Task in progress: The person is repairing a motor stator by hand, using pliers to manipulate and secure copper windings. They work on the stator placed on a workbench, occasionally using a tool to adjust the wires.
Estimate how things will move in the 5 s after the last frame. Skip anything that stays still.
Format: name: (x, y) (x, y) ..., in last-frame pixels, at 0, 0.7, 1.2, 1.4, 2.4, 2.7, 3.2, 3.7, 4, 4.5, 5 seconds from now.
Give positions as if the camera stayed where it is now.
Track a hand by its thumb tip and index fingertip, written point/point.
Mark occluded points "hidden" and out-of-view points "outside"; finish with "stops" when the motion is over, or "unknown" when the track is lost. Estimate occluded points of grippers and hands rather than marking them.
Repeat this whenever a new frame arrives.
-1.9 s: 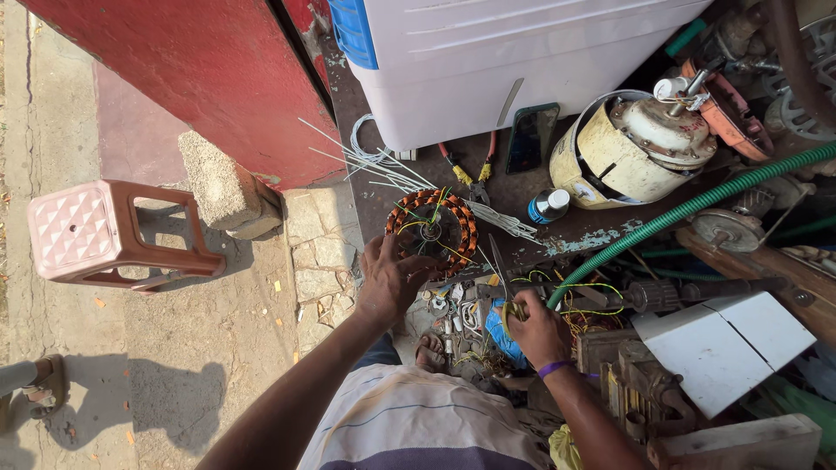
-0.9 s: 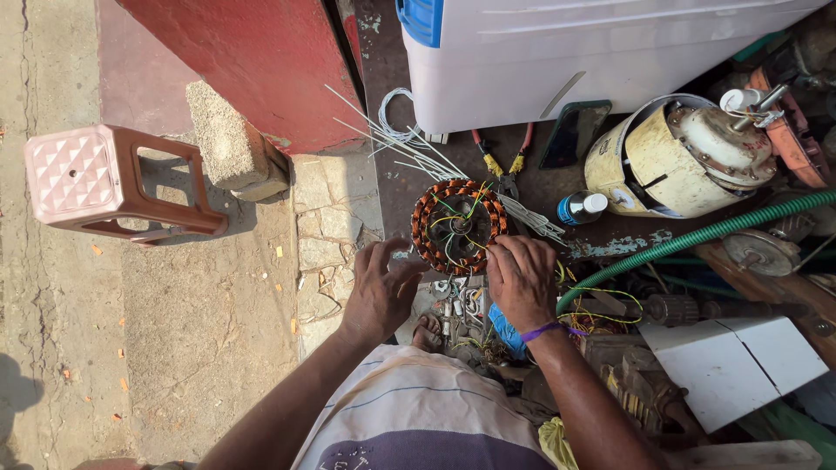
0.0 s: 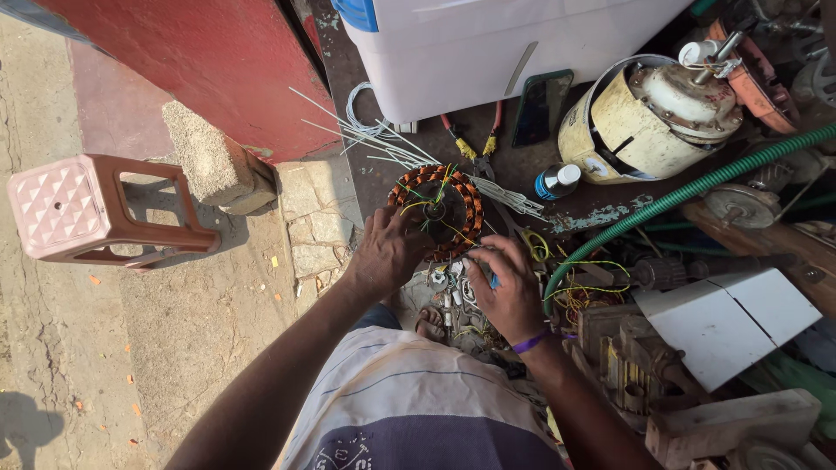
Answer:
round motor stator with copper windings: (434, 211) (425, 218) (423, 221) (423, 221) (423, 222) (418, 225) (423, 228) (421, 229) (420, 233) (413, 235) (413, 233)
short white insulating sleeve: (474, 244) (452, 241) (450, 244) hidden hidden hidden (431, 257) (424, 251) (436, 250) hidden hidden
left hand: (424, 256)/(432, 244) (418, 263)/(428, 253) (420, 268)/(427, 260) (422, 267)/(428, 260) (422, 268)/(428, 257) (422, 267)/(427, 255) (423, 263)/(425, 236) (417, 258)/(419, 236) (422, 255)/(426, 214) (426, 249)/(433, 213) (430, 254)/(432, 225)
right hand: (468, 266)/(474, 254) (438, 262)/(445, 254) (437, 265)/(443, 263) (436, 263)/(445, 267) (435, 266)/(441, 262) (451, 258)/(457, 253) (438, 272)/(445, 267) (420, 261)/(434, 261) (438, 258)/(448, 257) (429, 250)/(449, 255) (437, 245)/(455, 253)

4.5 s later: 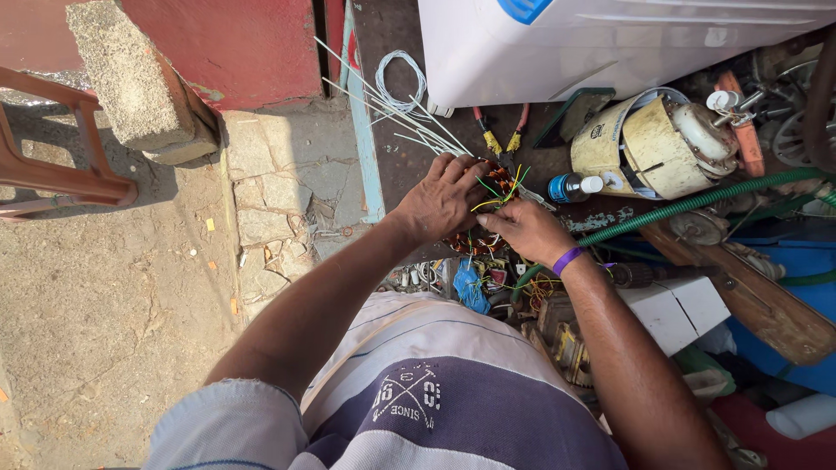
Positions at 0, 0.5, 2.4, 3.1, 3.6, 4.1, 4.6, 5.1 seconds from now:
round motor stator with copper windings: (475, 204) (478, 202) (502, 174) (471, 189) stops
short white insulating sleeve: hidden hidden (513, 190) (481, 208) (481, 207) (483, 209) stops
left hand: (475, 219)/(488, 187) (481, 224)/(484, 198) (503, 221)/(506, 209) (471, 231)/(474, 222) (471, 233)/(473, 221) (472, 220)/(481, 188) (476, 214)/(487, 187) (471, 215)/(477, 172)
right hand: (480, 220)/(489, 228) (483, 218)/(492, 227) (499, 195)/(499, 189) (488, 218)/(484, 210) (482, 220)/(484, 218) (476, 211)/(485, 221) (481, 212)/(480, 226) (486, 224)/(488, 219)

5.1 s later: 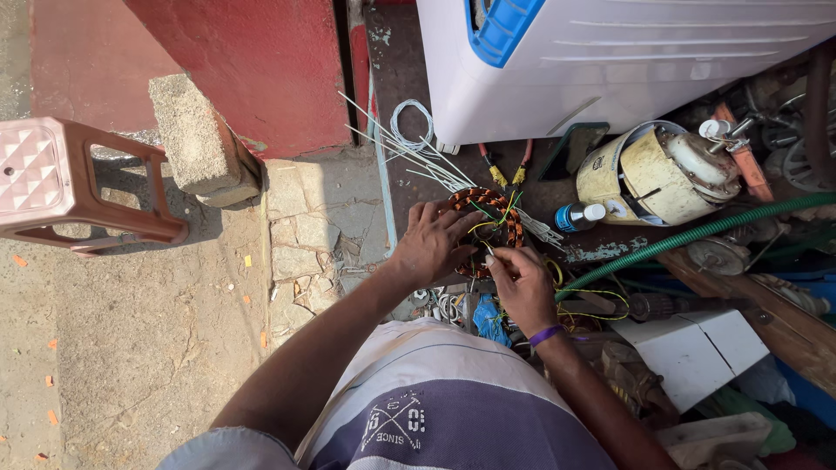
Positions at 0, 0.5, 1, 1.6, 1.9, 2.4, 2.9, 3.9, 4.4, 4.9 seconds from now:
short white insulating sleeve: (490, 251) (489, 250) (480, 238) (482, 241) (488, 238) (487, 241) (492, 233) hidden hidden hidden
left hand: (475, 252)/(478, 212) (491, 233)/(478, 217) (490, 216)/(482, 201) (499, 211)/(490, 194) (492, 208)/(493, 192) (514, 216)/(503, 209) (530, 214)/(522, 205) (541, 205)/(534, 192) (540, 193)/(529, 183) (405, 274)/(407, 262)
right hand: (490, 261)/(493, 256) (490, 263)/(492, 255) (482, 245)/(489, 244) (482, 252)/(489, 252) (486, 251)/(492, 247) (487, 252)/(491, 252) (483, 245)/(491, 244) (487, 248)/(493, 244) (502, 259)/(506, 250) (483, 251)/(489, 254)

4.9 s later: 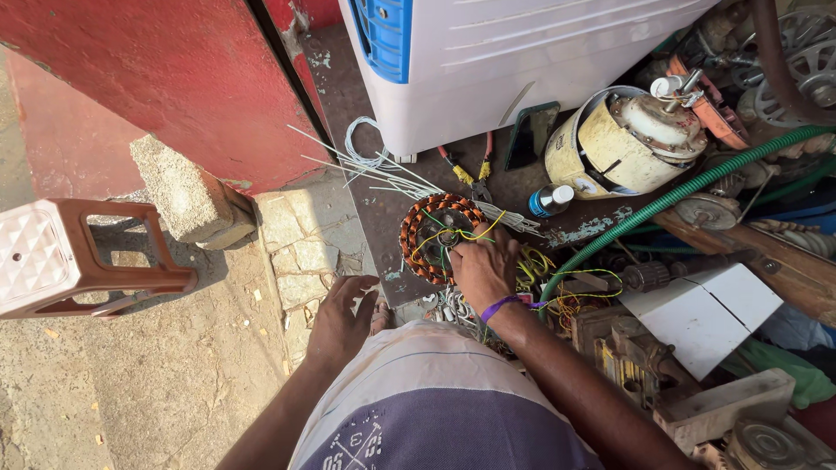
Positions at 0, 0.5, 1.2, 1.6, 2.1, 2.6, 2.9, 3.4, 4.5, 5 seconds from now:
short white insulating sleeve: hidden hidden (394, 273) (485, 292) (487, 279) (480, 255) hidden hidden (503, 244) (496, 248)
left hand: (374, 292)/(376, 279) (417, 270)/(398, 268) (385, 293)/(380, 291) (466, 308)/(457, 300) (464, 270)/(471, 258) (464, 283)/(466, 267) (467, 285)/(467, 269) (462, 277)/(466, 261) (470, 261)/(471, 252) (470, 263)/(470, 253)
right hand: (453, 255)/(460, 257) (471, 284)/(475, 281) (475, 275)/(482, 271) (489, 303)/(479, 288) (493, 281)/(492, 268) (467, 273)/(471, 263) (464, 273)/(469, 266) (477, 261)/(477, 261) (496, 248)/(523, 221) (486, 249)/(503, 230)

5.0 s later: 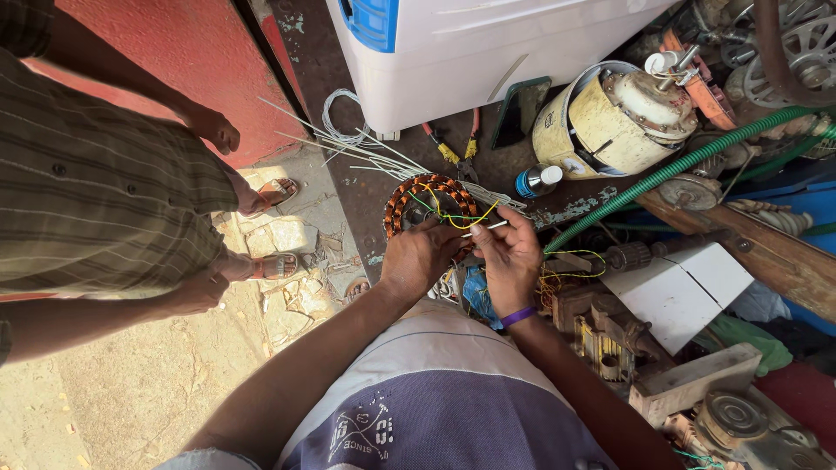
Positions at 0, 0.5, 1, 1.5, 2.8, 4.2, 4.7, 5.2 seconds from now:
short white insulating sleeve: (486, 228) (485, 234) (483, 240) (475, 238) (465, 238) hidden hidden hidden
left hand: (460, 244)/(460, 234) (445, 257)/(454, 237) (436, 256)/(445, 232) (437, 253)/(448, 225) (442, 261)/(448, 236) (446, 252)/(446, 240) (452, 252)/(446, 242) (450, 259)/(450, 246)
right hand: (477, 229)/(493, 209) (476, 237)/(501, 206) (474, 241)/(499, 209) (462, 240)/(484, 209) (479, 262)/(498, 229) (467, 252)/(473, 243) (464, 229)/(464, 221) (466, 230)/(463, 232)

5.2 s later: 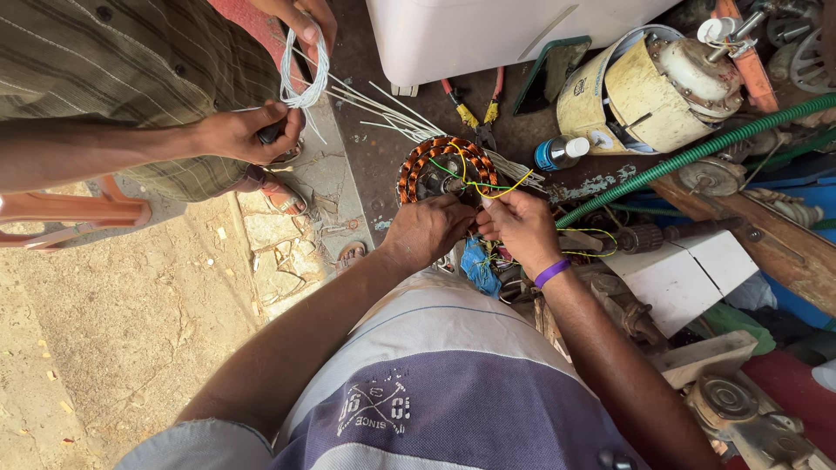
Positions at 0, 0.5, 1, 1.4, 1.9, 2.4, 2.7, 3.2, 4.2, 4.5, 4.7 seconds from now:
right hand: (488, 201)/(483, 203) (484, 215)/(481, 207) (480, 223)/(481, 214) (485, 222)/(486, 214) (484, 228)/(483, 224) (488, 214)/(489, 209) (484, 229)/(482, 225) (488, 218)/(487, 213) (493, 216)/(491, 213) (491, 220)/(490, 218) (491, 223)/(489, 221)

